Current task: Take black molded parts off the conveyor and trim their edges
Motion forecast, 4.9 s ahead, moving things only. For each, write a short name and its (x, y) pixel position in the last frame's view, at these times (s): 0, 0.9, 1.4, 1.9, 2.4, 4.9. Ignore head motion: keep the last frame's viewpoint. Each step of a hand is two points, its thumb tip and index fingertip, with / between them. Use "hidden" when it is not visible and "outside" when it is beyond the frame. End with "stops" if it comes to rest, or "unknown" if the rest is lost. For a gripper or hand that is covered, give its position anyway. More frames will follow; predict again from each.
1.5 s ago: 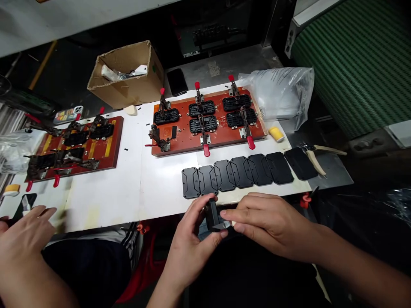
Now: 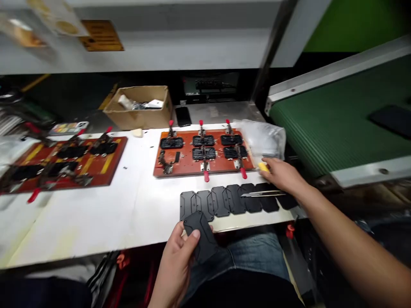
black molded plastic part: (201, 237) (215, 234) (216, 232) (215, 238) (215, 242) (202, 266)
small yellow roll: (263, 167) (224, 222) (231, 235) (238, 250) (234, 241) (224, 150)
orange-handled tool: (290, 231) (290, 231) (290, 231) (290, 231) (290, 231) (283, 275)
left hand: (201, 226)/(199, 217) (216, 232)/(214, 222) (216, 227)/(215, 220) (217, 228)/(219, 221) (219, 232)/(221, 222) (205, 258)/(200, 253)
right hand: (261, 172)/(261, 162) (223, 230)/(222, 222) (233, 238)/(224, 234) (241, 247)/(227, 245) (236, 241)/(228, 235) (282, 288)/(280, 267)

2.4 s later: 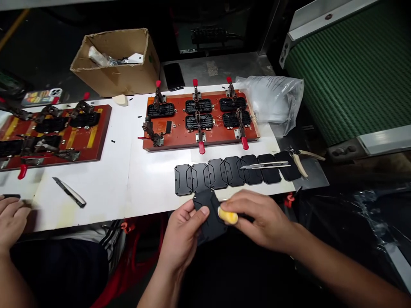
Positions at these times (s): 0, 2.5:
black molded plastic part: (209, 215) (199, 233)
small yellow roll: (228, 216) (223, 116)
orange-handled tool: (290, 199) (278, 240)
left hand: (214, 205)/(217, 195) (201, 226)/(197, 221)
right hand: (232, 214)/(223, 209) (276, 249)/(276, 233)

